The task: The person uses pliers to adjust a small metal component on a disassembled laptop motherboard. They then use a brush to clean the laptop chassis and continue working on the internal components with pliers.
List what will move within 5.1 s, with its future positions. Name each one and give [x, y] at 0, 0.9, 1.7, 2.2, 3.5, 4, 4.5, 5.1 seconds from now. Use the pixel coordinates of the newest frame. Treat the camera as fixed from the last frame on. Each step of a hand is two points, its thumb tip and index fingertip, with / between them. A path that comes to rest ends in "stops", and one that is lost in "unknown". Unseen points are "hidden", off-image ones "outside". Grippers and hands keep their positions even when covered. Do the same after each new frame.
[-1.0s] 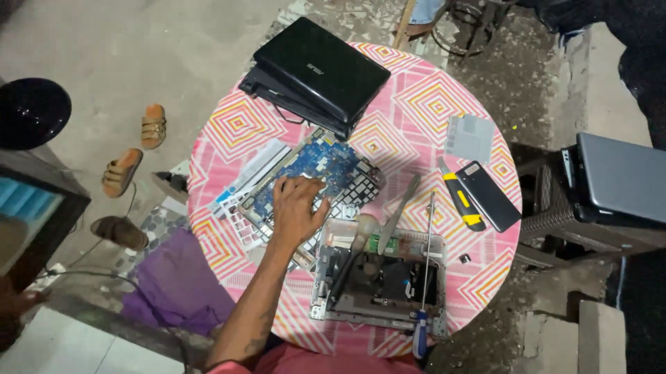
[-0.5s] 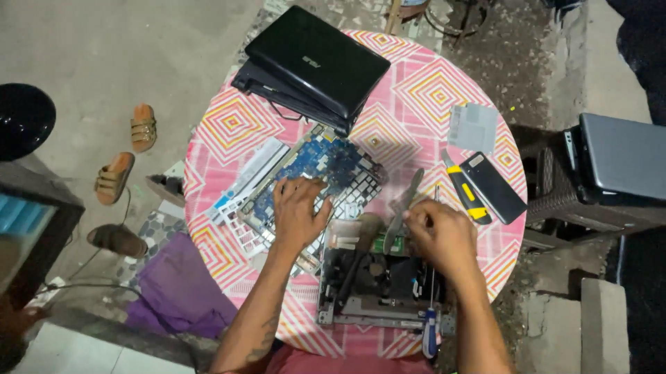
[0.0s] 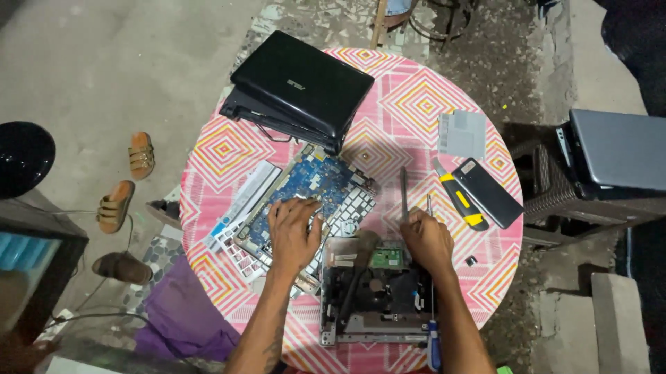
long flat metal knife-like tool: [405, 206] [452, 254] [435, 256] [441, 295] [424, 307] [428, 305] [417, 305] [404, 305]
small metal hinge bracket: hidden [340, 224] [366, 262] [355, 251] [354, 254] [353, 254] [349, 252] [337, 248]
left hand: [321, 213]/[321, 203] [342, 227]/[337, 245] [360, 269]/[361, 252] [347, 259]/[338, 282] [346, 264]/[338, 286] [344, 266]/[336, 287] [338, 264]/[333, 285] [327, 261]/[323, 282]
right hand: [402, 224]/[409, 226] [424, 255]/[433, 251] [391, 236]/[391, 234] [423, 260]/[411, 242] [401, 280]/[384, 272] [402, 280]/[387, 266] [390, 280]/[378, 265] [376, 277]/[365, 264]

